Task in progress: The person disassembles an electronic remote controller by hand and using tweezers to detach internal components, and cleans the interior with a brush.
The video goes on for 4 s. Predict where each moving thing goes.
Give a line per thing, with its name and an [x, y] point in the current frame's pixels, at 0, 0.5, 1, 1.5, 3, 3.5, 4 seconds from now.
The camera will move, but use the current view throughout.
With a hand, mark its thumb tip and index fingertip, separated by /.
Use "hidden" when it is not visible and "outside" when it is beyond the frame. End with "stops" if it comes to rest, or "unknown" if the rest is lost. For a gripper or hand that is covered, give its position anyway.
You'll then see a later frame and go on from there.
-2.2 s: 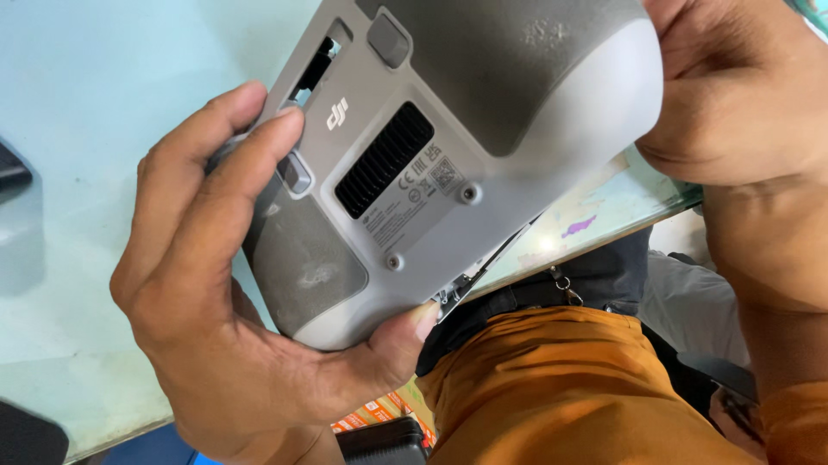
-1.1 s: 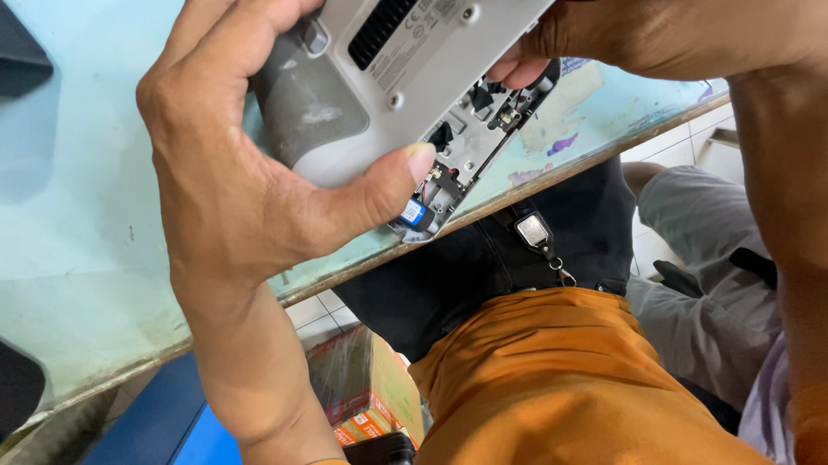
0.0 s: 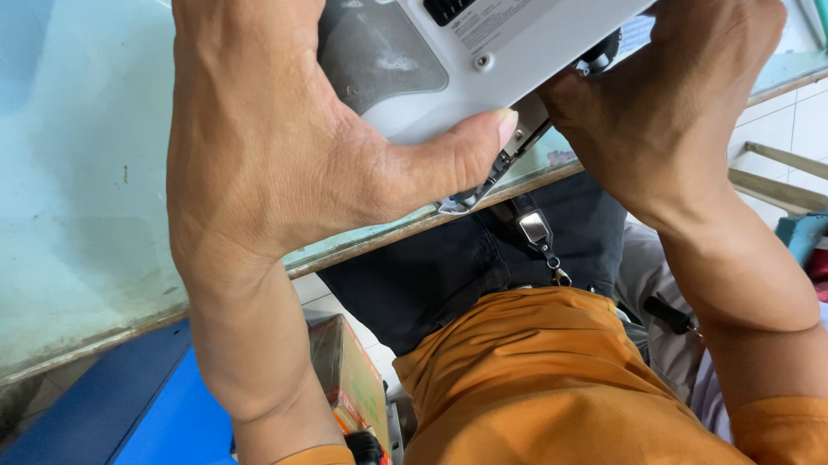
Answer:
grey DJI controller back cover: [472, 32] [464, 31] [397, 21] [413, 22] [433, 38] [437, 49] [434, 42]
open controller body with electronics: [520, 132] [516, 127] [494, 85] [534, 107] stops
left hand: [425, 135]/[379, 13] [433, 136]/[376, 16] [418, 121]/outside [429, 141]/outside [427, 134]/[360, 18] [426, 131]/[359, 9] [438, 117]/[375, 3]
right hand: [582, 78]/[624, 18] [552, 40]/[579, 12] outside [534, 3]/[514, 3] unknown

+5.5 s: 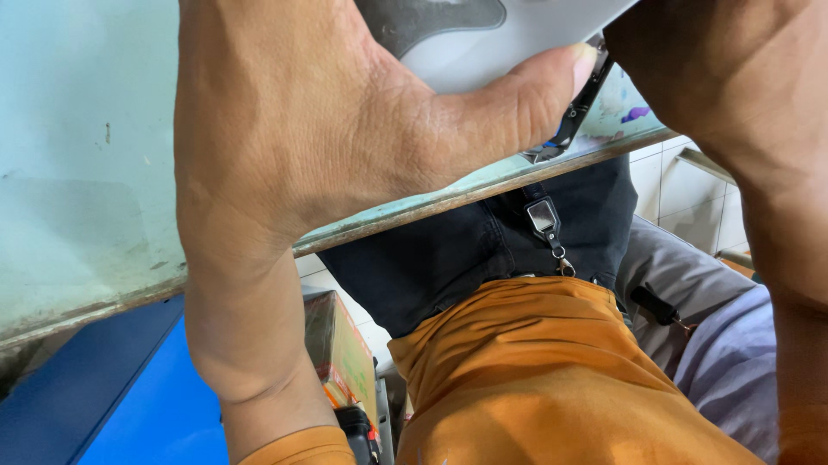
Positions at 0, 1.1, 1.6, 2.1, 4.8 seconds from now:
grey DJI controller back cover: [492, 26] [495, 24] [470, 26] [482, 29] [472, 1]
open controller body with electronics: [585, 93] [571, 116] [583, 68] hidden [548, 75]
left hand: [496, 93]/outside [481, 89]/outside [463, 111]/outside [455, 118]/outside [444, 124]/outside
right hand: [608, 40]/[601, 25] [596, 64]/[584, 46] [633, 36]/[620, 14] unknown

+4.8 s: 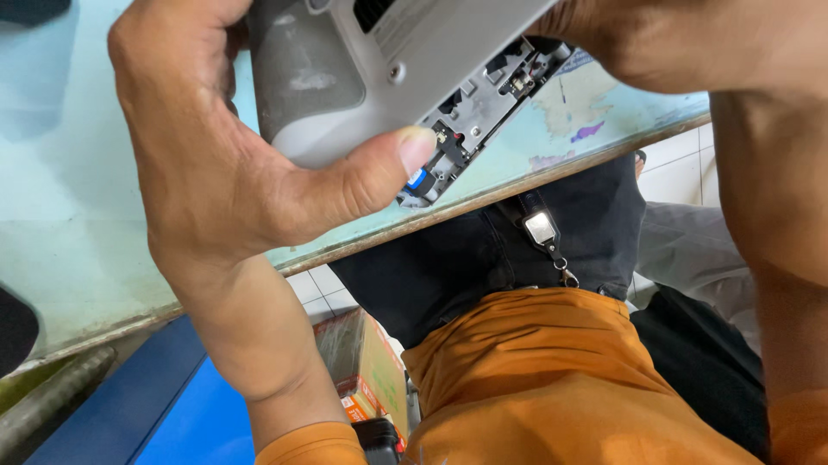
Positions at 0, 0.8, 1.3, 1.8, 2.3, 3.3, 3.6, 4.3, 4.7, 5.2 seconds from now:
grey DJI controller back cover: [395, 49] [421, 25] [419, 26] [435, 22] [438, 29] [440, 1] outside [456, 4] outside outside
left hand: [384, 156]/[317, 14] [383, 149]/outside [384, 148]/outside [396, 154]/outside [397, 158]/outside [413, 158]/outside [432, 162]/outside [434, 174]/outside [424, 175]/outside [399, 149]/outside

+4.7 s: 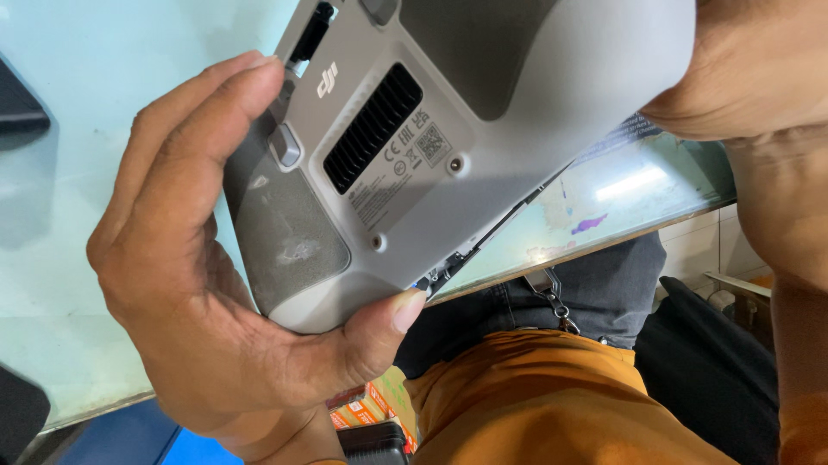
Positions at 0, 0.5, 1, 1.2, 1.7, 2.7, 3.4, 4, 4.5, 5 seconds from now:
grey DJI controller back cover: [442, 132] [427, 116] [431, 111] [437, 113] [444, 121] [379, 132] [391, 139] [421, 130] [372, 158] [393, 154]
left hand: [425, 304]/[277, 128] [398, 274]/[254, 115] [407, 276]/[261, 106] [407, 276]/[261, 102] [414, 287]/[266, 106] [359, 295]/[237, 77] [364, 303]/[246, 72] [406, 262]/[261, 96] [399, 265]/[256, 115] [391, 263]/[251, 123]
right hand: [582, 138]/[549, 124] [580, 130]/[551, 114] [572, 116]/[545, 99] [574, 154]/[549, 134] [577, 138]/[557, 117] [561, 69]/[522, 68] [524, 107]/[533, 95] [544, 97]/[532, 81] [555, 79]/[533, 71] [589, 87]/[553, 79]

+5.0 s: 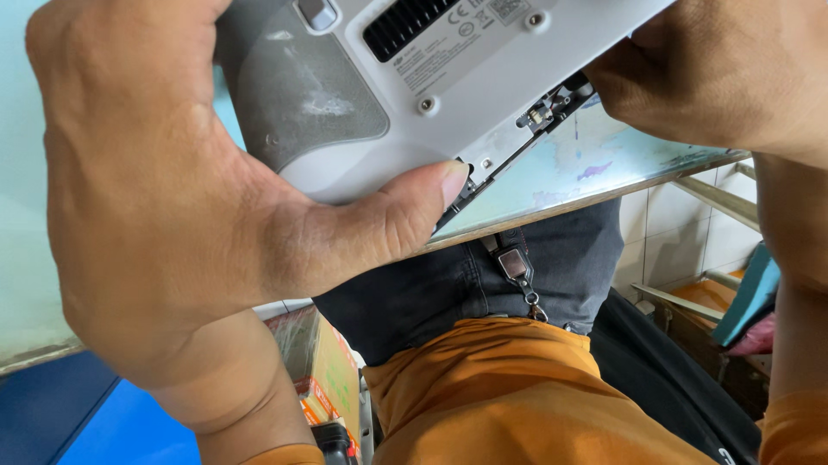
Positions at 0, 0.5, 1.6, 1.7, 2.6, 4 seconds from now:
grey DJI controller back cover: [427, 54] [424, 49] [415, 52] [406, 48] [444, 51] [436, 61]
left hand: [402, 195]/outside [392, 196]/outside [383, 197]/[248, 13] [382, 199]/[246, 17] [393, 192]/[276, 24] [386, 181]/[274, 10]
right hand: [593, 54]/[559, 42] [587, 43]/[557, 16] [565, 72]/[540, 46] [566, 60]/[540, 35] [569, 52]/[552, 38] [583, 49]/[553, 28]

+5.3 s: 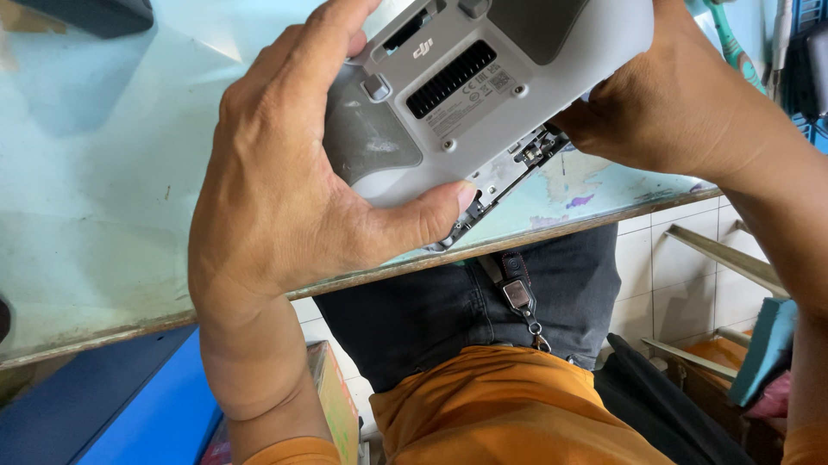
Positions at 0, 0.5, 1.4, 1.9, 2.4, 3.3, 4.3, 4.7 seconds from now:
grey DJI controller back cover: [476, 93] [464, 91] [446, 165] [457, 156] [465, 131] [438, 83] [431, 77] [435, 53]
left hand: [436, 190]/[373, 1] [436, 184]/[367, 45] [426, 223]/[356, 135] [435, 224]/[349, 102] [443, 210]/[339, 44] [459, 233]/[420, 217] [487, 146]/[493, 103] [469, 129]/[479, 93]
right hand: [549, 110]/[518, 77] [525, 114]/[518, 61] [534, 133]/[519, 123] [531, 144]/[516, 140] [508, 128]/[534, 113] [512, 121]/[537, 118] [506, 123]/[551, 102] [512, 124]/[558, 109]

